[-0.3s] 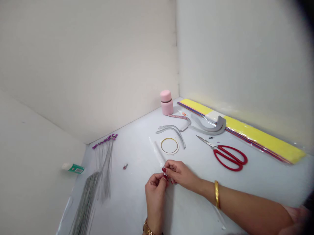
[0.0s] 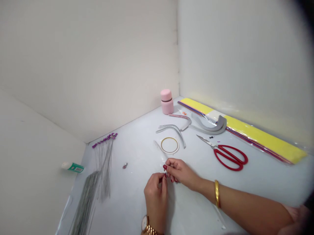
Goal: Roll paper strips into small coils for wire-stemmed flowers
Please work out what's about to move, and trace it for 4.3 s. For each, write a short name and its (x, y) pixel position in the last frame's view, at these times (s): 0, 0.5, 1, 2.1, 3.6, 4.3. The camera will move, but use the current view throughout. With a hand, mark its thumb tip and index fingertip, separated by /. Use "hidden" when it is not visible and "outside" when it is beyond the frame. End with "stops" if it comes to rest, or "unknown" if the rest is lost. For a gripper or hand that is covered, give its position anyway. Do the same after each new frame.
white paper strip: (163, 161) (162, 161) (163, 162) (162, 163) (163, 179) (161, 190)
left hand: (166, 177)/(168, 179) (163, 173)/(167, 177) (166, 173)/(168, 178) (163, 173)/(167, 179) (163, 175)/(162, 174) (162, 174)/(166, 181)
right hand: (164, 165)/(168, 170) (164, 166)/(167, 173) (164, 168)/(166, 175) (163, 169)/(165, 171) (165, 176)/(166, 177) (164, 175)/(166, 178)

